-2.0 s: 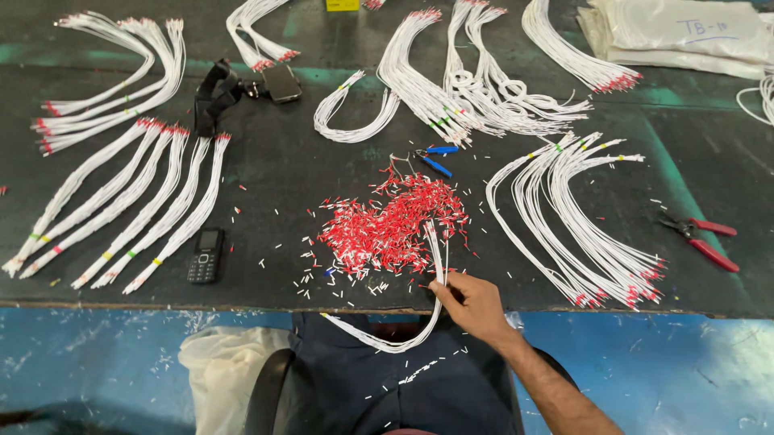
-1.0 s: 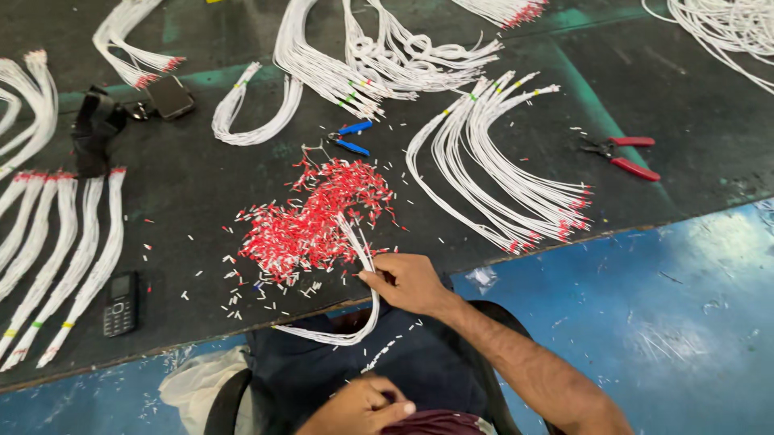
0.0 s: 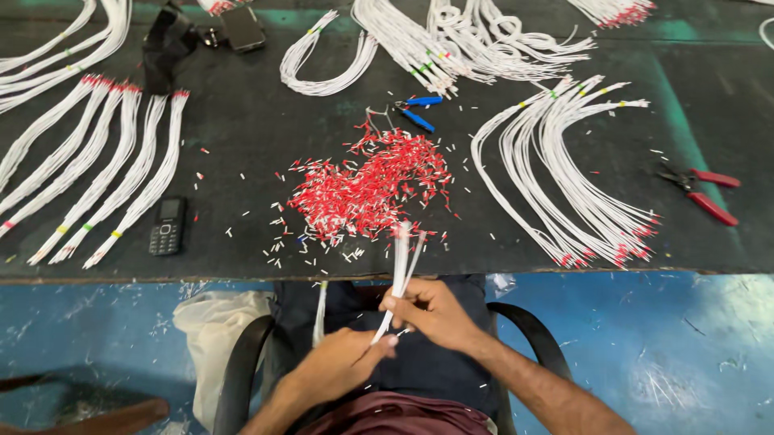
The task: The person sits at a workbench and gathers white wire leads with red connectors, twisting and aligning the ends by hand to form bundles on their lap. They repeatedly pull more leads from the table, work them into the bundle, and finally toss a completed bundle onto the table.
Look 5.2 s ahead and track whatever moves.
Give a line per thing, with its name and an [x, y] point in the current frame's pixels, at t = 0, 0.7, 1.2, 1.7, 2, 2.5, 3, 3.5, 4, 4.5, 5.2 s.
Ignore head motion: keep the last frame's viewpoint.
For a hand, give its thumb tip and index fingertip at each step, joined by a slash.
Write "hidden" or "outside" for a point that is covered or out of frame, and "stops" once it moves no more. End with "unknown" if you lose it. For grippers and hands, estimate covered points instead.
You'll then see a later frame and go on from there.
white wire bundle with yellow tape: [380, 334] [287, 383] [284, 385] [287, 384] [284, 381] [281, 382] [291, 378] stops
left hand: [385, 344]/[380, 355] [377, 320]/[392, 341] [373, 318]/[389, 333] [371, 319]/[387, 326] [370, 318]/[375, 324] [361, 322]/[368, 327] [363, 322]/[372, 351] [368, 324]/[380, 326] [377, 331]/[386, 332] [377, 339]/[380, 337] [383, 354]/[382, 361]
right hand: [392, 299]/[387, 306] [388, 295]/[380, 291] [390, 291]/[370, 274] [386, 305]/[385, 306] [394, 314]/[390, 309] [427, 282]/[427, 285] [381, 320]/[377, 302] [390, 308]/[389, 307] [407, 300]/[408, 294] [399, 321]/[388, 306] [429, 291]/[431, 293]

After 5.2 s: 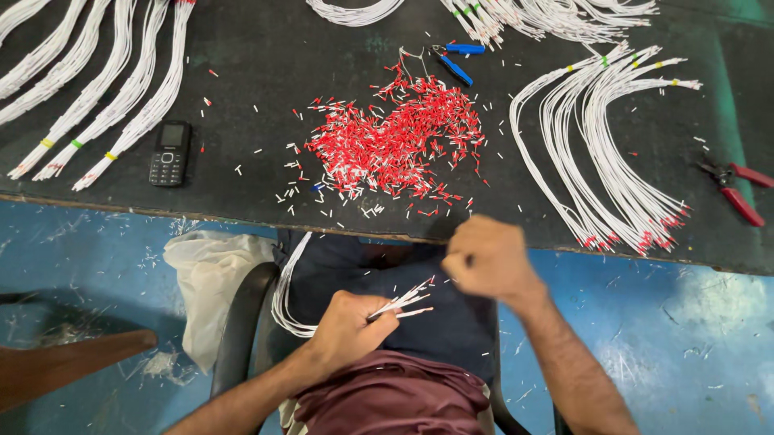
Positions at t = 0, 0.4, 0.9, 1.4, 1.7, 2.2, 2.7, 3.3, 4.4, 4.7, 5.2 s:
left hand: [393, 314]/[391, 320] [392, 305]/[385, 306] [399, 305]/[387, 314] [401, 311]/[400, 331] [404, 311]/[395, 326] [400, 327]/[385, 339] [395, 317]/[388, 328] [397, 308]/[400, 322] [403, 308]/[408, 314] [374, 277]/[385, 286] [383, 293]/[387, 310]
right hand: [452, 256]/[454, 258] [422, 295]/[406, 273] [416, 297]/[417, 290] [487, 268]/[484, 263] [431, 293]/[414, 275] [443, 277]/[445, 269] [414, 316]/[408, 302] [449, 280]/[444, 257] [395, 315]/[367, 258] [390, 290]/[371, 262] [387, 283]/[372, 286]

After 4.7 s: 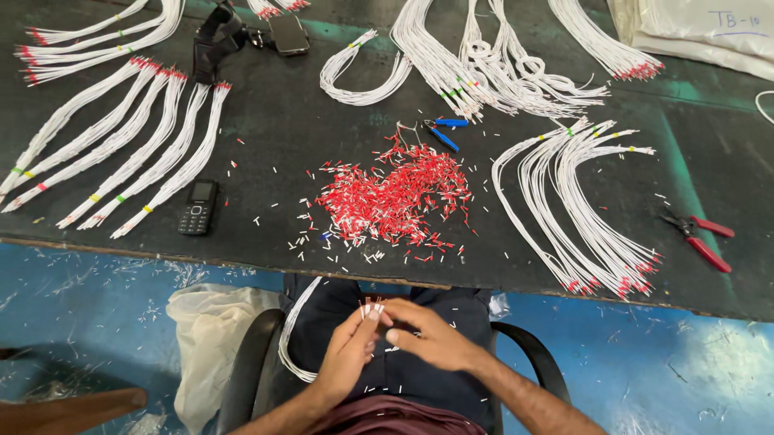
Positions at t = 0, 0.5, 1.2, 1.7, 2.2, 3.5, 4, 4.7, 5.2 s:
small red ferrule connector: hidden hidden hidden hidden hidden [420, 283] [425, 281] [419, 284] [404, 291]
left hand: [375, 320]/[386, 329] [384, 336]/[387, 353] [378, 323]/[392, 326] [380, 329]/[387, 326] [380, 332]/[385, 324] [381, 320]/[386, 312] [383, 321]/[390, 311] [383, 321]/[389, 312] [394, 330]/[387, 327]
right hand: [390, 329]/[373, 304] [387, 324]/[373, 328] [442, 262]/[437, 245] [442, 261]/[441, 253] [457, 259]/[454, 247] [433, 283]/[429, 275] [435, 280]/[431, 272] [429, 286]/[425, 266] [425, 281]/[415, 264]

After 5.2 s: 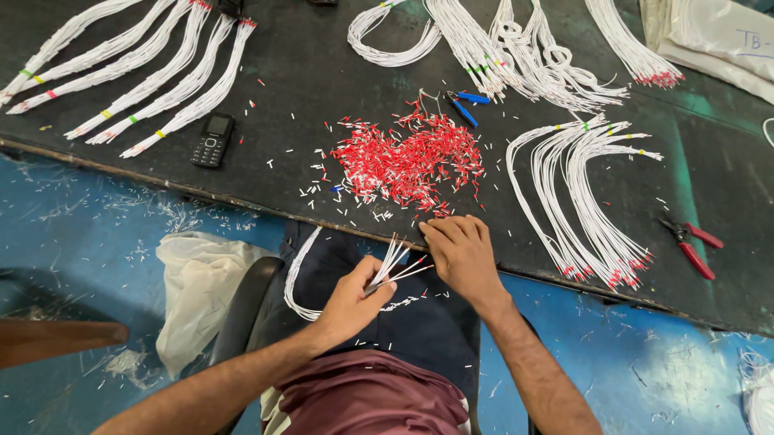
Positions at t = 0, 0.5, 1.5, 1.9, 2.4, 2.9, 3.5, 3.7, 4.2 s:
left hand: [393, 286]/[386, 283] [388, 286]/[381, 282] [381, 274]/[378, 276] [382, 275]/[381, 276] [383, 275]/[380, 276] [383, 277]/[382, 277] [382, 275]/[380, 275] [381, 274]/[376, 270] [389, 279]/[387, 278]
right hand: [430, 243]/[422, 225] [439, 256]/[427, 239] [437, 251]/[436, 240] [436, 251]/[430, 241] [433, 253]/[429, 246] [434, 254]/[428, 247] [423, 262]/[425, 259] [446, 237]/[450, 219] [436, 239]/[433, 217]

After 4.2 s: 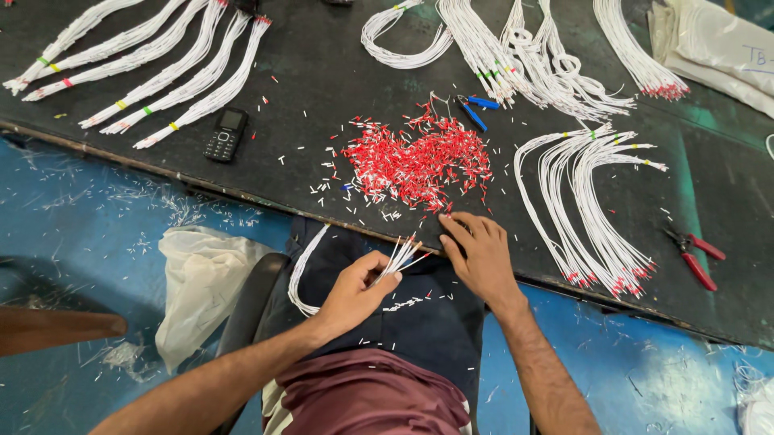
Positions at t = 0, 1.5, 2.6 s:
small red ferrule connector: hidden [464, 227] [433, 244]
right hand: [445, 241]/[442, 219] [469, 230]/[474, 225] [446, 245]/[440, 238]

